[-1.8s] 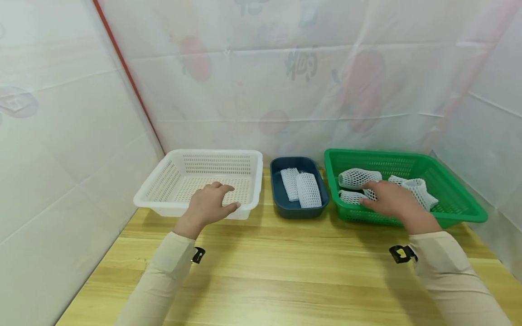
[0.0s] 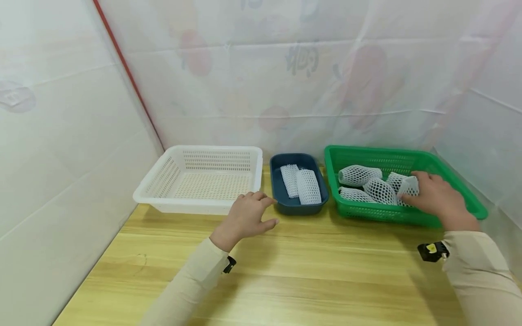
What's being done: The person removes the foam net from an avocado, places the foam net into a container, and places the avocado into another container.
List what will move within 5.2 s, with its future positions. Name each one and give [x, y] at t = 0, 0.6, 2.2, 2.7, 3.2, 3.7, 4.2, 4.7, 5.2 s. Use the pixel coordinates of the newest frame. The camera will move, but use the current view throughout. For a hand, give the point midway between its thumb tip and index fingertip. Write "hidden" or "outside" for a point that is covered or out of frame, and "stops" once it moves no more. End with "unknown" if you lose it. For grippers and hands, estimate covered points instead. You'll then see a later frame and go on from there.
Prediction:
dark green avocado: [408, 193] [408, 193] hidden hidden [406, 190] [413, 185] [414, 182] [399, 178] [387, 178]
white foam net sleeve: [409, 189] [409, 189] hidden hidden [406, 185] [413, 180] [412, 177] [395, 173] [382, 174]
left hand: [280, 214] [293, 219] [309, 226] [317, 235] [318, 235] [318, 230] [317, 231] [309, 231] [300, 229]

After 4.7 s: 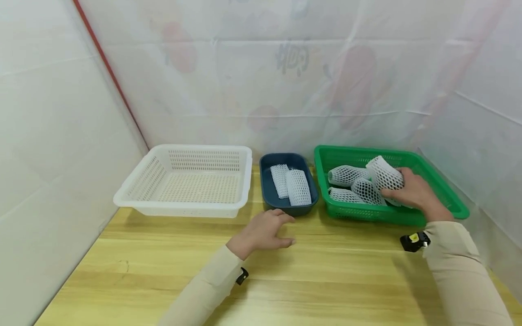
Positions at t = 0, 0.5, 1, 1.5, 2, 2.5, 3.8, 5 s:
dark green avocado: [389, 180] [377, 181] [370, 183] [362, 185] [352, 190] [339, 196] [308, 216] [294, 228]
white foam net sleeve: [386, 177] [374, 178] [366, 179] [358, 182] [347, 188] [334, 194] [303, 215] [289, 227]
left hand: [299, 233] [290, 231] [280, 232] [271, 232] [265, 234] [257, 235] [236, 234] [215, 238]
right hand: [395, 180] [383, 181] [376, 183] [369, 187] [358, 192] [346, 198] [314, 218] [297, 229]

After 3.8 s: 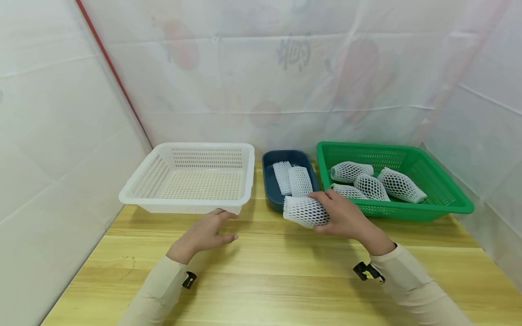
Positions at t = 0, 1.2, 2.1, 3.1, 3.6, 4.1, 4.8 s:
dark green avocado: [311, 212] [297, 224] [295, 221] stops
white foam net sleeve: [306, 211] [292, 223] [291, 220] [295, 219] stops
left hand: [239, 229] [218, 234] [217, 229] [248, 230] [260, 226] [270, 221] [276, 213]
right hand: [317, 214] [300, 225] [301, 220] [313, 223] [318, 226] stops

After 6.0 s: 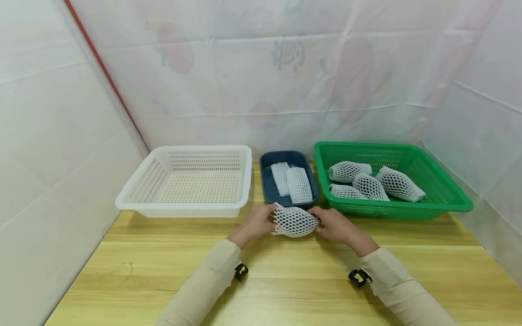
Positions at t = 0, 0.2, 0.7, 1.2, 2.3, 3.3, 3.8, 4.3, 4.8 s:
dark green avocado: [296, 222] [296, 222] [295, 223] [295, 223] [288, 222] [283, 223] [282, 222] [282, 223] [277, 224]
right hand: [316, 223] [317, 224] [316, 224] [317, 224] [325, 227] [326, 223] [309, 226] [305, 227] [310, 227]

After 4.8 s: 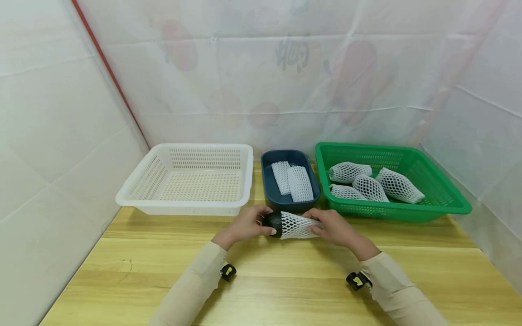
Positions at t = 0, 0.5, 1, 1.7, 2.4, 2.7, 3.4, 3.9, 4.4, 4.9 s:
dark green avocado: [277, 224] [276, 223] [278, 224] [274, 225] [267, 228] [261, 230] [247, 231] [236, 228] [232, 228] [231, 224]
white foam net sleeve: [299, 225] [299, 227] [297, 230] [306, 227] [310, 217] [309, 206] [294, 184] [287, 175] [281, 178] [276, 177]
left hand: [278, 225] [278, 225] [285, 228] [280, 229] [273, 233] [267, 234] [253, 233] [242, 231] [237, 229] [238, 226]
right hand: [310, 227] [309, 227] [300, 229] [309, 225] [315, 215] [311, 196] [300, 169] [294, 162] [290, 170] [289, 181]

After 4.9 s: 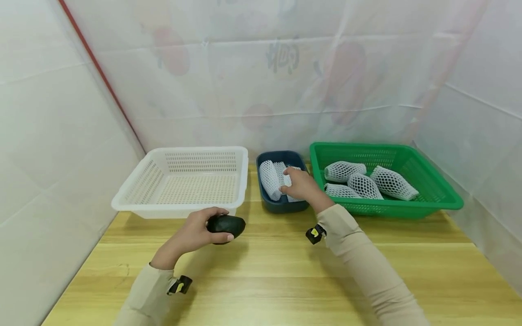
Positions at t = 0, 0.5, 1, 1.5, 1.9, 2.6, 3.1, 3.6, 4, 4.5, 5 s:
dark green avocado: [227, 225] [226, 213] [220, 198] [215, 188] [216, 193] [228, 170] stops
left hand: [233, 227] [232, 213] [227, 200] [220, 188] [215, 184] [228, 193] [247, 198] [261, 202] [269, 205] [281, 209] [288, 214]
right hand: [284, 181] [277, 192] [267, 196] [258, 199] [254, 202] [263, 201] [280, 200] [298, 195] [309, 189] [324, 184] [335, 183]

